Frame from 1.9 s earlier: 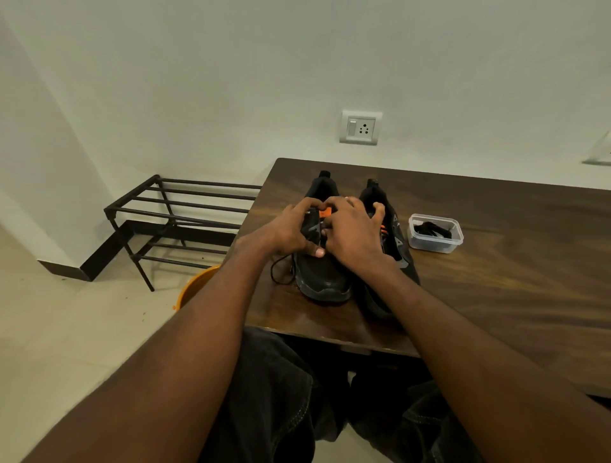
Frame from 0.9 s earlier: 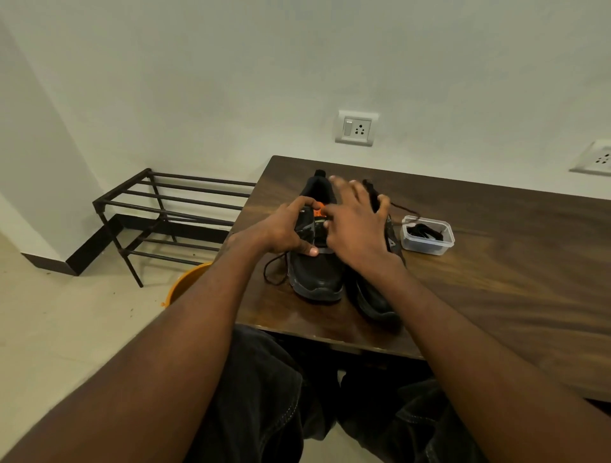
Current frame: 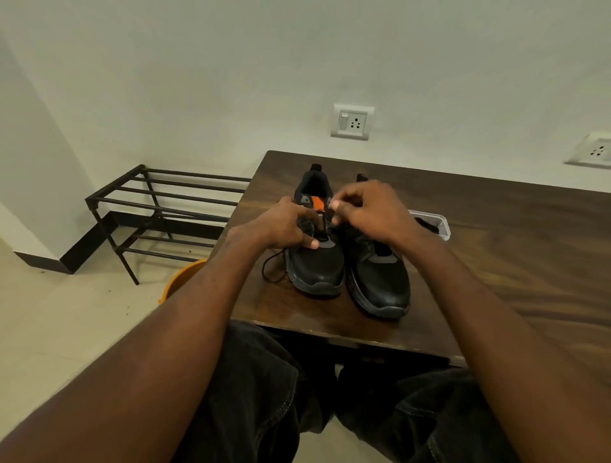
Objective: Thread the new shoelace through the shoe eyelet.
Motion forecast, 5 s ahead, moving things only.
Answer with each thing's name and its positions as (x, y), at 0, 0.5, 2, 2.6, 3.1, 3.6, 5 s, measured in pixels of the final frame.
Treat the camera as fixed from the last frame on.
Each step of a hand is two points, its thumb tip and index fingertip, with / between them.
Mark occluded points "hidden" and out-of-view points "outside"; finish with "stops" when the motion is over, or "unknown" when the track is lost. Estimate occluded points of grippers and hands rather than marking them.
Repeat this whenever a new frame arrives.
old black shoelace: (329, 212) (317, 227) (312, 201) (310, 216) (313, 226) (291, 221) (292, 224)
left hand: (317, 243)/(321, 223) (320, 230)/(319, 227) (305, 184)/(315, 195) (312, 205)/(313, 214) (319, 226)/(319, 229) (290, 181)/(297, 189) (290, 192)/(298, 196)
right hand: (336, 204)/(329, 207) (318, 251)/(320, 208) (313, 253)/(321, 204) stops

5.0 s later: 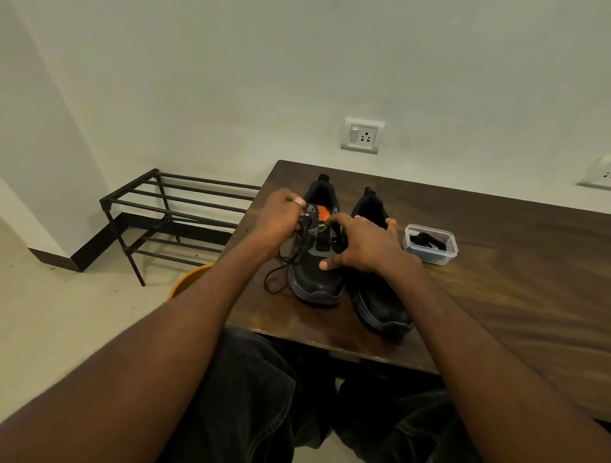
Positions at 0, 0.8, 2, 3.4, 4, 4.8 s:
old black shoelace: (299, 234) (298, 246) (318, 237) (346, 216) (325, 230) (328, 228)
left hand: (299, 203)/(307, 207) (308, 230)/(298, 237) (318, 261)/(321, 216) (317, 259)/(318, 220) (318, 259)/(319, 218) (317, 259)/(318, 224)
right hand: (319, 260)/(329, 217) (320, 259)/(325, 225) (320, 238)/(322, 234) (362, 209)/(364, 194) (334, 234)/(334, 215) (341, 226)/(337, 226)

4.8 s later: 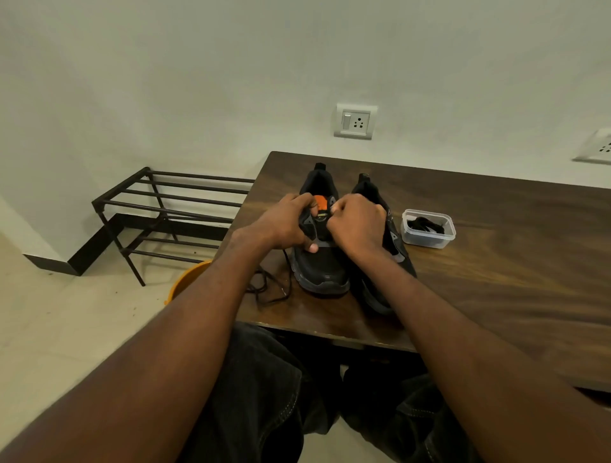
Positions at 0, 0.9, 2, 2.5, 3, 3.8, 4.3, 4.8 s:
old black shoelace: (325, 218) (344, 227) (378, 200) (342, 239) (354, 211) (344, 229) (356, 219) (335, 236)
left hand: (315, 250)/(314, 214) (329, 256)/(326, 204) (327, 257)/(325, 198) (331, 257)/(328, 198) (326, 255)/(323, 198) stops
right hand: (338, 214)/(333, 215) (346, 228)/(349, 231) (383, 186)/(369, 188) (342, 239)/(348, 237) (349, 208)/(349, 213) (337, 233)/(343, 229) (356, 221)/(358, 227) (331, 237)/(344, 235)

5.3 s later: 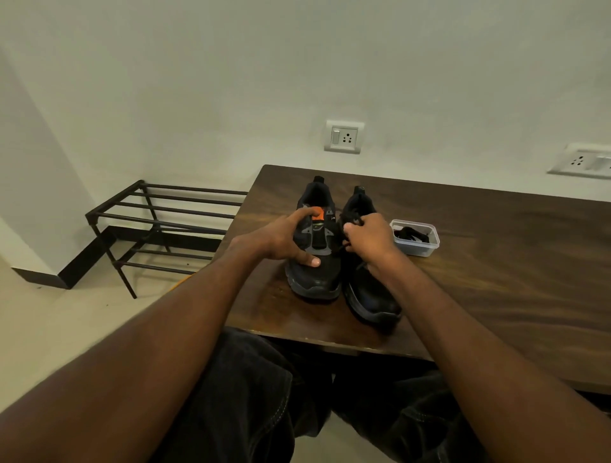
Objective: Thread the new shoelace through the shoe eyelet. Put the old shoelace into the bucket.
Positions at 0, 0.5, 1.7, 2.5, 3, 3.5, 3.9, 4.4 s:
old black shoelace: (351, 223) (350, 242) (353, 199) (307, 191) (159, 225) (129, 268) (129, 268) hidden
left hand: (316, 263)/(316, 210) (313, 264)/(314, 213) (323, 210)/(331, 216) (293, 232)/(300, 218) (178, 240)/(180, 224) (181, 280)/(176, 273) (194, 242)/(194, 233) (343, 272)/(320, 228)
right hand: (348, 228)/(345, 232) (361, 233)/(353, 220) (351, 208)/(341, 203) (304, 209)/(302, 196) (205, 242)/(197, 235) (183, 264)/(186, 257) (211, 223)/(204, 218) (362, 261)/(377, 236)

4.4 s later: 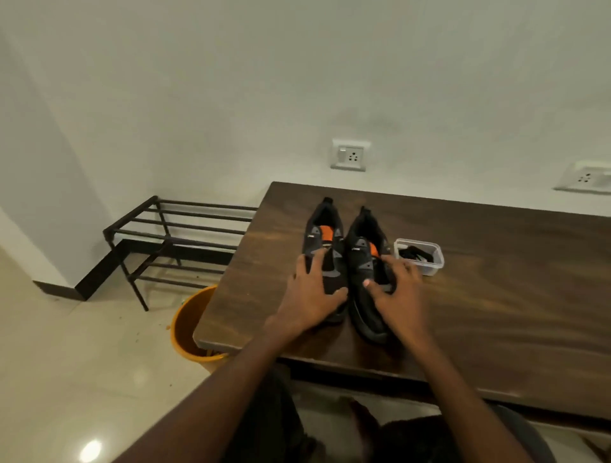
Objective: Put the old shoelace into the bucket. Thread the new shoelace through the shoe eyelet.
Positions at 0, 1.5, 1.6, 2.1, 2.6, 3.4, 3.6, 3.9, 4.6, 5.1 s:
new black shoelace: (416, 253) (412, 241) (410, 233) (391, 238) (396, 289) (407, 289) (409, 280) (409, 293) (407, 292) (430, 285)
left hand: (348, 293)/(326, 250) (397, 253)/(399, 235) (395, 244)/(392, 223) (363, 225)/(370, 220) (352, 234)/(359, 231) (385, 242)/(384, 240) (365, 229)/(366, 222) (372, 230)/(377, 225) (378, 235)/(380, 230) (373, 230)/(378, 224)
right hand: (367, 282)/(382, 257) (417, 236)/(421, 231) (418, 230)/(423, 225) (406, 227)/(408, 221) (415, 284)/(416, 272) (415, 241)/(410, 243) (473, 248)/(472, 250) (425, 252)/(440, 225) (438, 257)/(454, 225) (472, 260)/(480, 237)

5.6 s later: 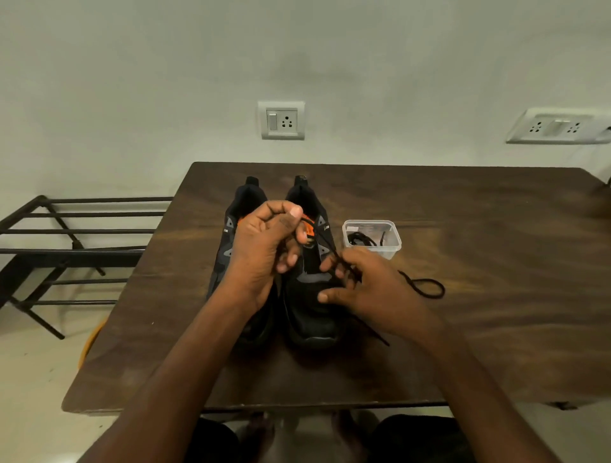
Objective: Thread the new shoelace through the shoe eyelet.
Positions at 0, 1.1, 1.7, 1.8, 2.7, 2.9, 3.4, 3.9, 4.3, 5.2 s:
new black shoelace: (358, 272) (372, 283) (369, 289) (373, 294) (397, 297) (397, 298) (393, 295) (389, 297) (406, 293) (407, 293)
left hand: (299, 213)/(299, 216) (316, 238)/(321, 242) (319, 253)/(313, 247) (325, 266)/(315, 255) (328, 273)/(323, 266) (328, 271)/(322, 266) (324, 269)/(323, 262) (318, 268)/(315, 269) (321, 262)/(316, 265) (299, 246)/(299, 242)
right hand: (321, 298)/(325, 273) (353, 244)/(346, 245) (353, 255)/(345, 246) (354, 258)/(346, 253) (339, 263)/(339, 260) (338, 264)/(336, 261) (333, 268)/(330, 264) (334, 266)/(327, 262) (324, 262)/(318, 235) (314, 256)/(311, 248)

